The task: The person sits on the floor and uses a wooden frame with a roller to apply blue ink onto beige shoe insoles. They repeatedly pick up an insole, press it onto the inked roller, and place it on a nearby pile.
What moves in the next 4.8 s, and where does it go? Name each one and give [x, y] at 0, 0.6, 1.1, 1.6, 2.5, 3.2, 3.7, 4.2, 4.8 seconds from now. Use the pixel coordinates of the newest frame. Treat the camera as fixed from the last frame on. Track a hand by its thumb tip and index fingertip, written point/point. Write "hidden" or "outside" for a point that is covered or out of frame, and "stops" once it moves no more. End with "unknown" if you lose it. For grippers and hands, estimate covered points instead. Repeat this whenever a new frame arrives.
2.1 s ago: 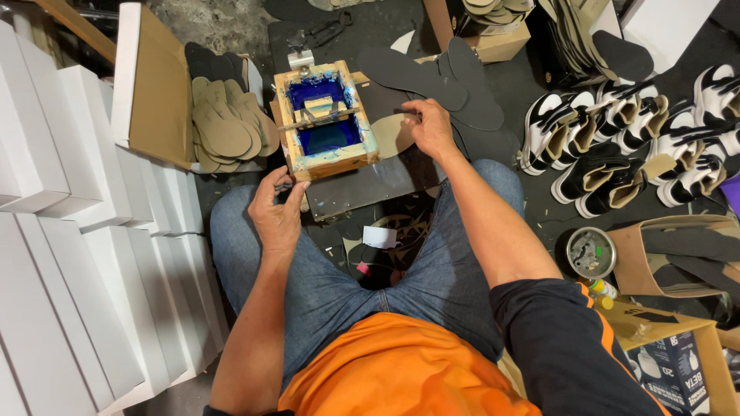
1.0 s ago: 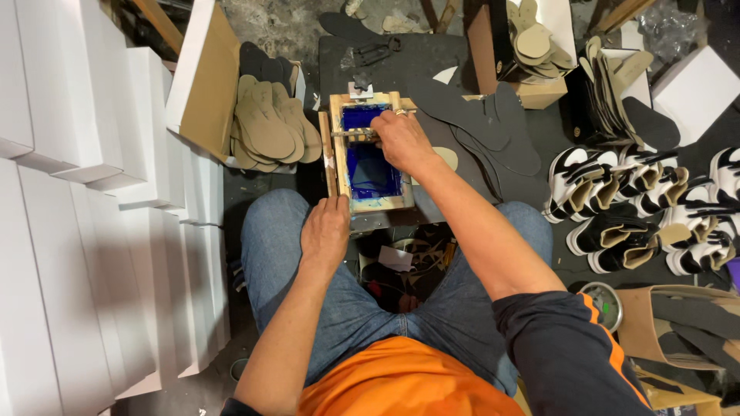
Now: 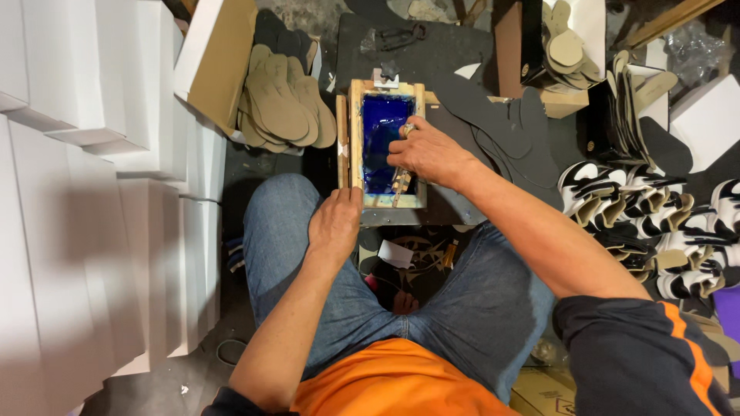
small wooden squeegee with crossbar: [404, 170] [389, 153] [394, 141] [414, 137] stops
beige insole with dark underside: [482, 182] [482, 182] [482, 182] [459, 175] [554, 147] [703, 109] hidden hidden hidden
beige insole with dark underside: [480, 113] [480, 113] [480, 113] [480, 113] [480, 113] [480, 113] [497, 115] [535, 130] [498, 162]
left hand: [354, 204]/[355, 203] [353, 205]/[355, 196] [358, 208]/[357, 184] [365, 209]/[358, 181] [363, 211]/[359, 182] [359, 213]/[355, 184] stops
right hand: [404, 151]/[407, 162] [392, 143]/[393, 142] [395, 152]/[399, 122] [461, 183]/[471, 161] [560, 198]/[562, 199] [682, 158]/[682, 154] [499, 148]/[513, 121] [573, 149]/[560, 133] [513, 157]/[514, 123]

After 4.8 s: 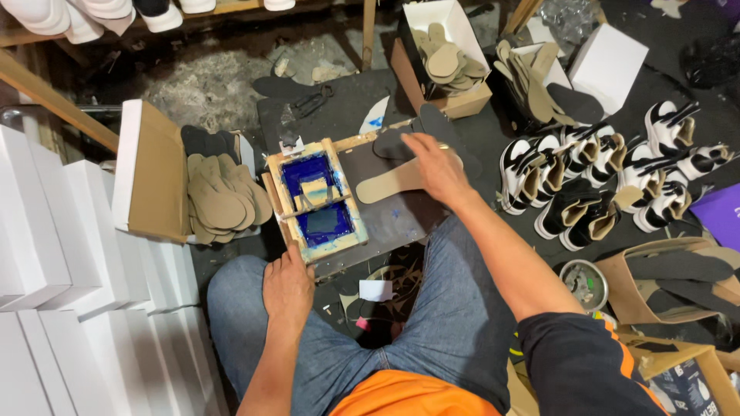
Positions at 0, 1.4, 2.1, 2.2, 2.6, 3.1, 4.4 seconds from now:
small wooden squeegee with crossbar: [314, 195] [314, 195] [314, 195] [314, 195] [308, 194] [301, 187] [308, 224]
beige insole with dark underside: [405, 178] [373, 199] [374, 201] [375, 203] [392, 196] stops
left hand: [313, 271]/[294, 248] [298, 245]/[280, 232] [298, 247]/[282, 233] [297, 247]/[282, 233] [308, 266]/[296, 255] [302, 263]/[298, 261] [293, 260]/[296, 259]
right hand: [420, 167]/[406, 141] [393, 187]/[389, 181] [394, 191]/[394, 182] [398, 191]/[401, 181] [328, 207]/[319, 185] [317, 195]/[314, 187] [304, 221]/[310, 221]

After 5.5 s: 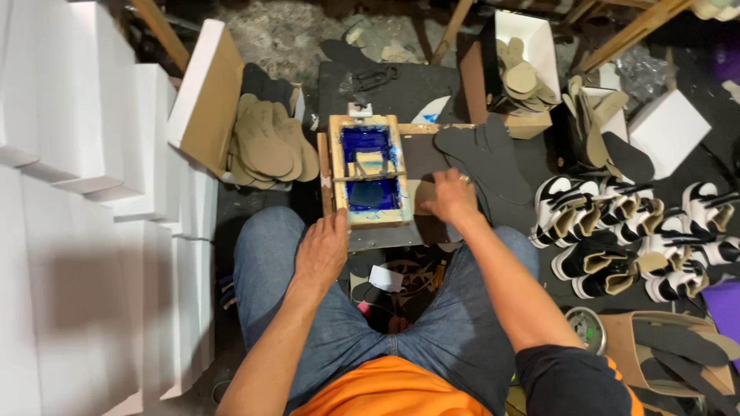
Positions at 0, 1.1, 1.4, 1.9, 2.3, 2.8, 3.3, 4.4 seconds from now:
beige insole with dark underside: [423, 198] [491, 173] [563, 164] hidden hidden hidden hidden hidden
beige insole with dark underside: [476, 156] [476, 156] [476, 156] [481, 164] [478, 163] [430, 198] [417, 193] [421, 193]
right hand: [425, 200]/[435, 173] [535, 212]/[533, 210] [565, 202]/[572, 194] [513, 194]/[521, 178] [520, 186]/[513, 178] [447, 196]/[447, 177] [429, 177]/[434, 155] [429, 210]/[440, 186]

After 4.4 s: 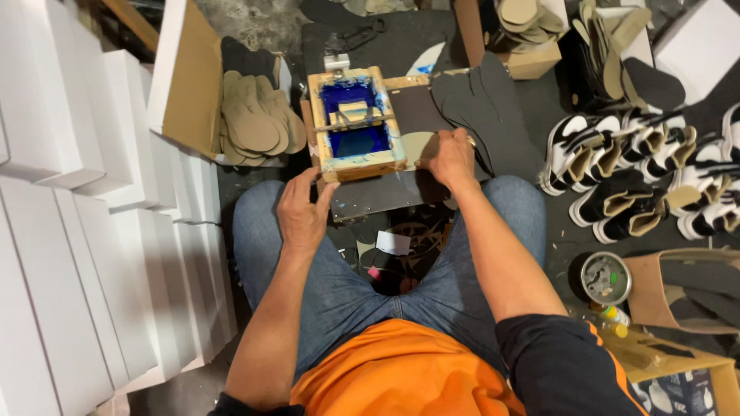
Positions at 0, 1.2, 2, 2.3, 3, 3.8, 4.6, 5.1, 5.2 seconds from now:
wooden screen printing frame with blue ink: [355, 122] [356, 122] [355, 134] [351, 134] [345, 134] [345, 132] [352, 127] stops
small wooden squeegee with crossbar: [354, 116] [354, 116] [350, 133] [345, 111] [366, 149] [345, 155] [353, 112] stops
beige insole with dark underside: [419, 149] [416, 146] [424, 140] [424, 140] [424, 140] [424, 140] [422, 152] [448, 138] [457, 134]
left hand: [337, 186]/[317, 170] [337, 184]/[316, 169] [336, 198]/[330, 193] [330, 195]/[329, 196] [324, 193]/[327, 195] [324, 194]/[326, 193] [343, 196]/[331, 169] stops
right hand: [429, 165]/[438, 139] [431, 143]/[439, 128] [367, 151]/[352, 126] [364, 123]/[359, 111] [384, 144]/[372, 150] [346, 144]/[349, 148] [424, 160]/[434, 130] [496, 149]/[493, 141] [506, 150]/[503, 142]

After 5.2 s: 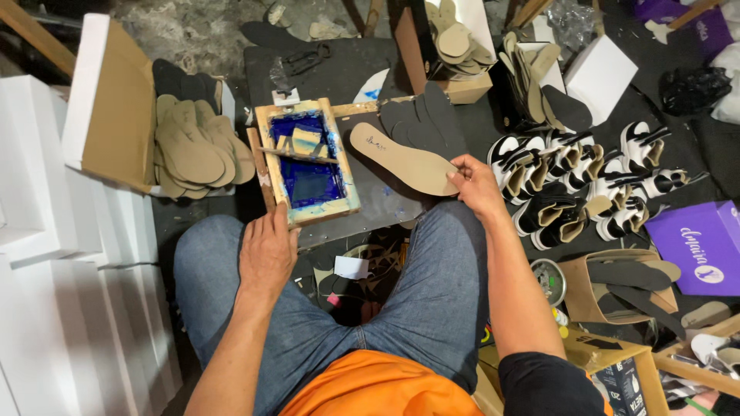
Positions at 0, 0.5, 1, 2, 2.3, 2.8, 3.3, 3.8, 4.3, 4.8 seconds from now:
beige insole with dark underside: [406, 161] [420, 148] [567, 78] hidden hidden hidden hidden hidden hidden hidden
beige insole with dark underside: hidden hidden [449, 133] [452, 133] [507, 128] [389, 182] [387, 180] [368, 175] stops
left hand: [297, 229]/[282, 204] [297, 229]/[282, 206] [296, 229]/[282, 204] [294, 229]/[278, 208] [295, 230]/[279, 208] [293, 224]/[270, 206] [292, 221]/[272, 205] [282, 214]/[268, 194] stops
right hand: [451, 174]/[448, 167] [465, 174]/[466, 166] [571, 111]/[581, 122] [463, 158]/[469, 155] [503, 148]/[507, 147] [387, 172]/[384, 154] [425, 170]/[423, 158] [380, 160]/[379, 151] [376, 161]/[373, 153] [386, 157]/[383, 145]

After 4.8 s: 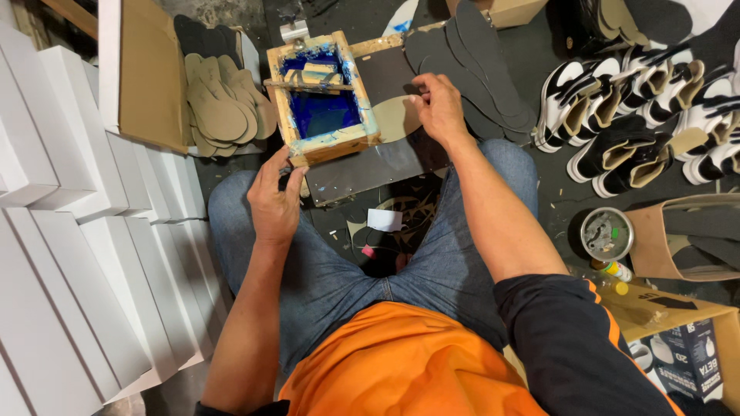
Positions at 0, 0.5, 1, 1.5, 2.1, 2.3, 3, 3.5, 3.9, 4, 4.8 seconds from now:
wooden screen printing frame with blue ink: [323, 97] [323, 108] [319, 114] [311, 115] [313, 112] [311, 114] [310, 112] [320, 109] [326, 109] [325, 109] [321, 106]
small wooden squeegee with crossbar: [316, 77] [316, 77] [313, 81] [320, 128] [325, 136] [333, 134] [315, 96] [320, 82] stops
beige insole with dark underside: [392, 119] [369, 117] [369, 117] [369, 117] [369, 117] [369, 117] [369, 117] [393, 122] [461, 98] [468, 95] hidden
left hand: [303, 169]/[285, 150] [317, 185]/[302, 171] [307, 186]/[306, 186] [299, 184]/[303, 187] [299, 183]/[302, 184] [299, 184]/[302, 185] [300, 182]/[299, 167] [317, 181]/[300, 163] [320, 186]/[303, 166] [319, 186]/[302, 166] [312, 180]/[289, 167]
right hand: [416, 98]/[413, 84] [363, 85]/[361, 70] [336, 88]/[329, 75] [335, 122]/[319, 124] [313, 140]/[316, 146] [319, 136]/[327, 141] [330, 109]/[318, 85] [415, 129]/[421, 102] [512, 113]/[510, 101] [518, 114]/[518, 102] [485, 98]/[497, 75]

